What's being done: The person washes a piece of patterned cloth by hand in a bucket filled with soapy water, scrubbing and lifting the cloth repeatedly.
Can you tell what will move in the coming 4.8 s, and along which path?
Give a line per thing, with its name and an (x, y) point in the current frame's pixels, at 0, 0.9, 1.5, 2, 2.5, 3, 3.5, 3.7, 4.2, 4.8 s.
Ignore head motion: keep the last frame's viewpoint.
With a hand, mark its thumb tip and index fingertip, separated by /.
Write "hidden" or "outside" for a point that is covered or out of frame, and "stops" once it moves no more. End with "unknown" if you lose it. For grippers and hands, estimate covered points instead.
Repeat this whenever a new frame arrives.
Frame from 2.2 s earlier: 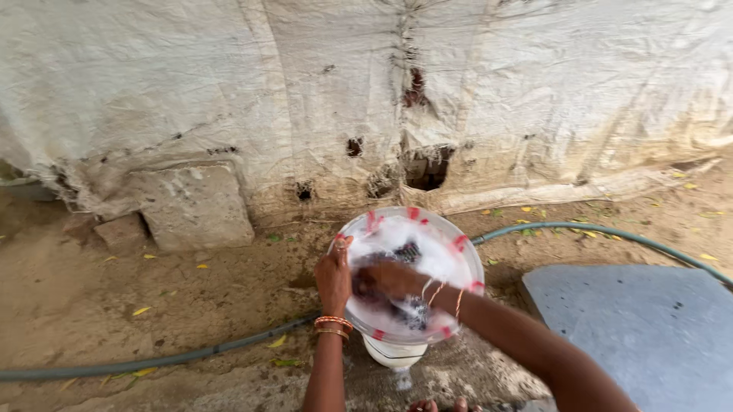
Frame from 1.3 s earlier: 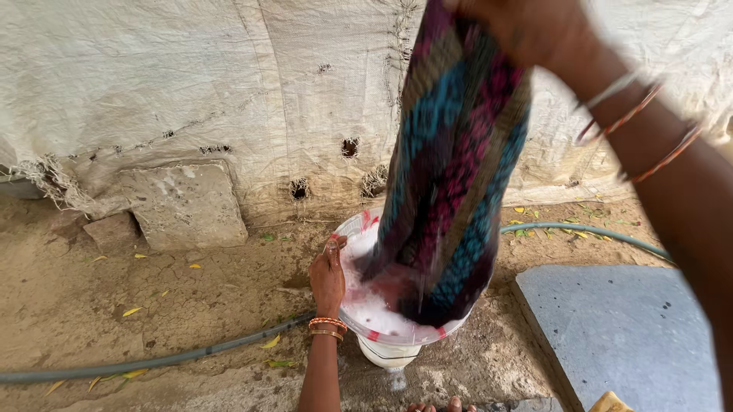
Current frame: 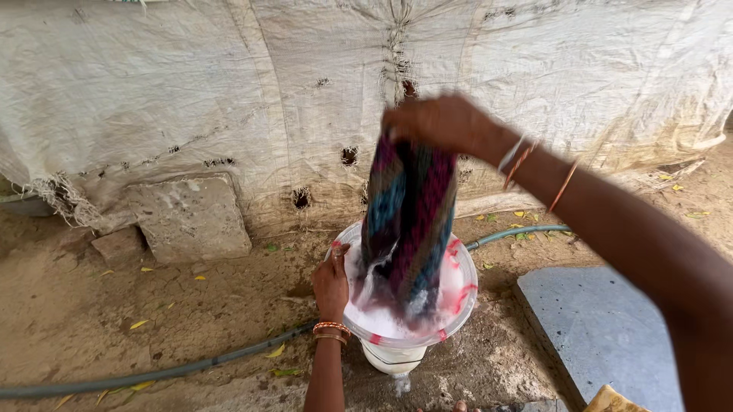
dark patterned cloth: (409, 223) (398, 271) (386, 291) (401, 220) (389, 286) (388, 278) (402, 240) (408, 212) (399, 275) (385, 265)
left hand: (337, 249)/(346, 249) (330, 249)/(342, 247) (337, 247)/(346, 245) (333, 249)/(345, 243) (322, 251)/(337, 244) (357, 258)/(351, 250) (336, 246)/(347, 246) (334, 246)/(345, 245) stops
right hand: (397, 134)/(392, 129) (382, 226)/(387, 217) (373, 269)/(369, 262) (379, 118)/(385, 106) (375, 266)/(375, 257) (370, 311)/(366, 304) (407, 165)/(404, 160) (418, 119)/(410, 113) (367, 305)/(362, 295) (379, 221)/(383, 215)

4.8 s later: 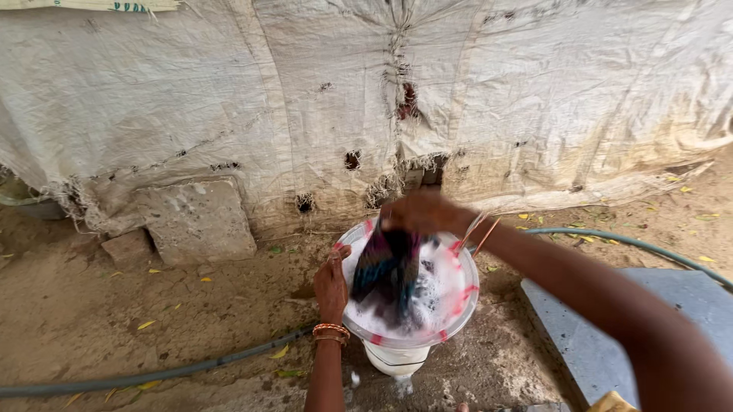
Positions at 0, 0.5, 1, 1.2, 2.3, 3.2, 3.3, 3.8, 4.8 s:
dark patterned cloth: (389, 269) (417, 199) (386, 300) (400, 279) (416, 278) (440, 266) (415, 270) (429, 265) (388, 263)
left hand: (334, 252)/(348, 250) (332, 253)/(348, 249) (335, 254)/(350, 252) (357, 259)/(356, 250) (372, 256)/(371, 244) (394, 253)/(384, 238) (397, 255)/(387, 238) (429, 251)/(427, 246) (381, 257)/(392, 251)
right hand: (383, 226)/(387, 220) (412, 89)/(422, 85) (372, 306)/(364, 281) (369, 312)/(366, 295) (436, 278)/(422, 253) (495, 211)/(461, 212) (446, 239)/(415, 238) (437, 236)/(433, 213) (390, 255)/(390, 245)

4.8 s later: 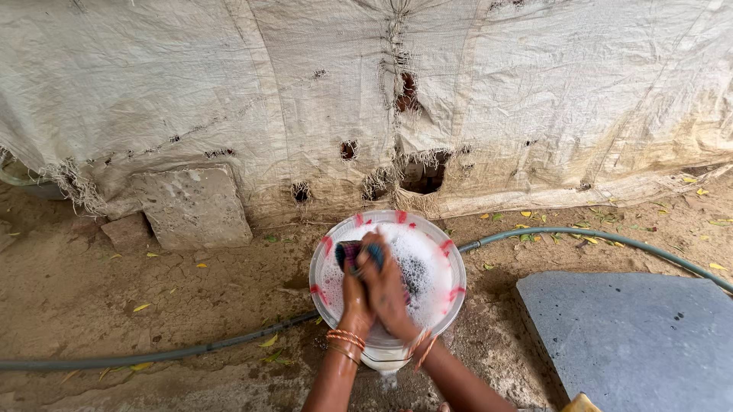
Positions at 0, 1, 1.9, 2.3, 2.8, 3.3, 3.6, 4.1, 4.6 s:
dark patterned cloth: (364, 261) (367, 261) (398, 275) (354, 261) (403, 268) (391, 283) (393, 280) (365, 255) (351, 258)
left hand: (358, 254)/(372, 248) (342, 239)/(363, 223) (392, 265)/(409, 258) (329, 244)/(349, 227) (347, 233)/(340, 223) (393, 298)/(381, 291) (382, 294)/(365, 279) (359, 253)/(381, 245) (335, 246)/(354, 236)
right hand: (361, 254)/(365, 243) (373, 271)/(364, 255) (430, 228)/(425, 213) (366, 282)/(360, 265) (435, 237)/(439, 230) (399, 296)/(401, 266) (409, 285)/(409, 263) (361, 280)/(375, 250) (345, 271)/(344, 255)

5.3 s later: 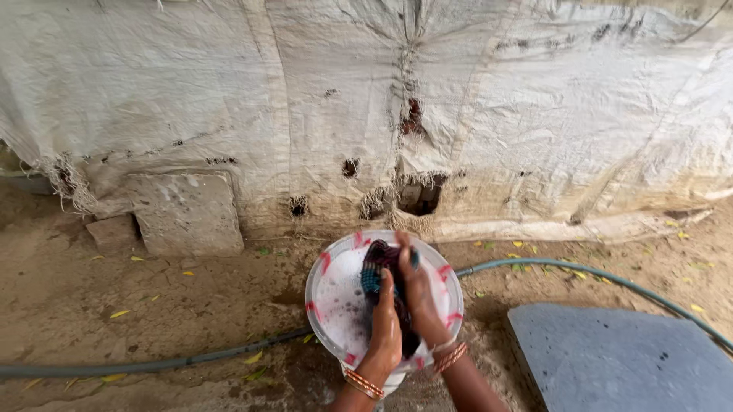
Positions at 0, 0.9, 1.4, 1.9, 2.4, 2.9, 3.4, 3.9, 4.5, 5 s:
dark patterned cloth: (387, 280) (391, 298) (394, 310) (401, 290) (373, 273) (367, 269) (376, 278) (380, 283) (392, 310) (391, 312)
left hand: (379, 277)/(391, 276) (398, 309)/(388, 270) (375, 321)/(370, 321) (366, 280)/(371, 268) (360, 269)/(377, 267) (347, 261)/(361, 254) (369, 273)/(371, 274) (369, 270)/(376, 267) (392, 324)/(381, 285) (374, 289)/(339, 285)
right hand: (402, 253)/(400, 234) (396, 310)/(393, 268) (410, 325)/(409, 309) (437, 268)/(421, 266) (368, 270)/(401, 233) (388, 270)/(380, 233) (382, 245)/(378, 243) (387, 261)/(387, 251) (412, 341)/(397, 299) (411, 310)/(406, 286)

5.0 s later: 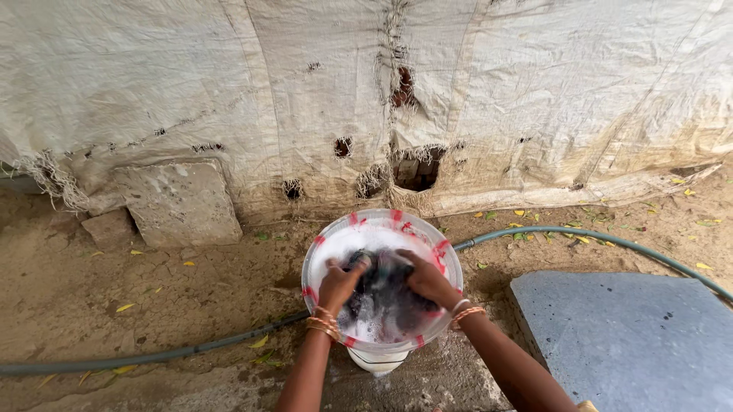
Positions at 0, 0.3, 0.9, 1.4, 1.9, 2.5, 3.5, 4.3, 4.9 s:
dark patterned cloth: (383, 286) (385, 282) (375, 261) (394, 253) (388, 262) (377, 265) (404, 258) (398, 258) (393, 255)
left hand: (364, 265)/(329, 263) (373, 252)/(353, 249) (343, 239)/(354, 244) (389, 253)/(386, 252) (377, 250)/(378, 251) (350, 234)/(358, 235) (408, 259)/(404, 262) (382, 241)/(381, 243) (378, 239)/(374, 240)
right hand: (401, 283)/(396, 260) (388, 263)/(387, 255) (371, 259)/(374, 256) (411, 233)/(403, 244) (397, 238)/(397, 230) (381, 252)/(376, 256) (411, 225)/(406, 237) (402, 229)/(400, 240) (398, 226)/(393, 235)

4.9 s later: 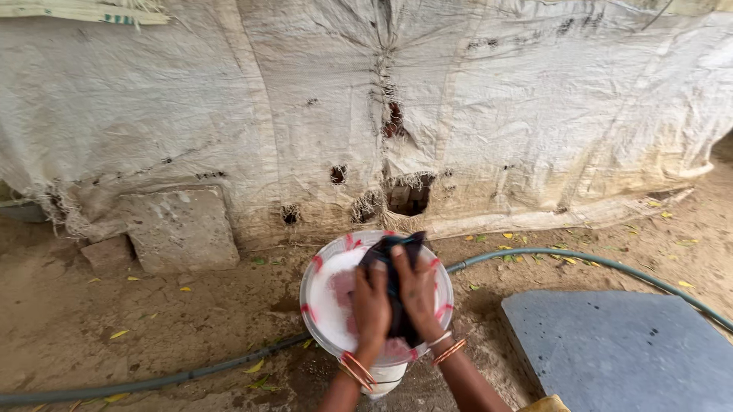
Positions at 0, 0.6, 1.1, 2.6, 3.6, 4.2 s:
dark patterned cloth: (394, 280) (413, 280) (396, 290) (378, 275) (385, 272) (364, 277)
left hand: (379, 265)/(376, 266) (398, 265)/(395, 270) (381, 265)/(376, 267) (357, 261)/(343, 251) (371, 254)/(371, 260) (348, 234)/(356, 246)
right hand: (398, 252)/(393, 261) (432, 241)/(423, 250) (409, 259)/(411, 249) (397, 275)/(397, 262) (387, 251)/(374, 239) (373, 294)/(369, 262)

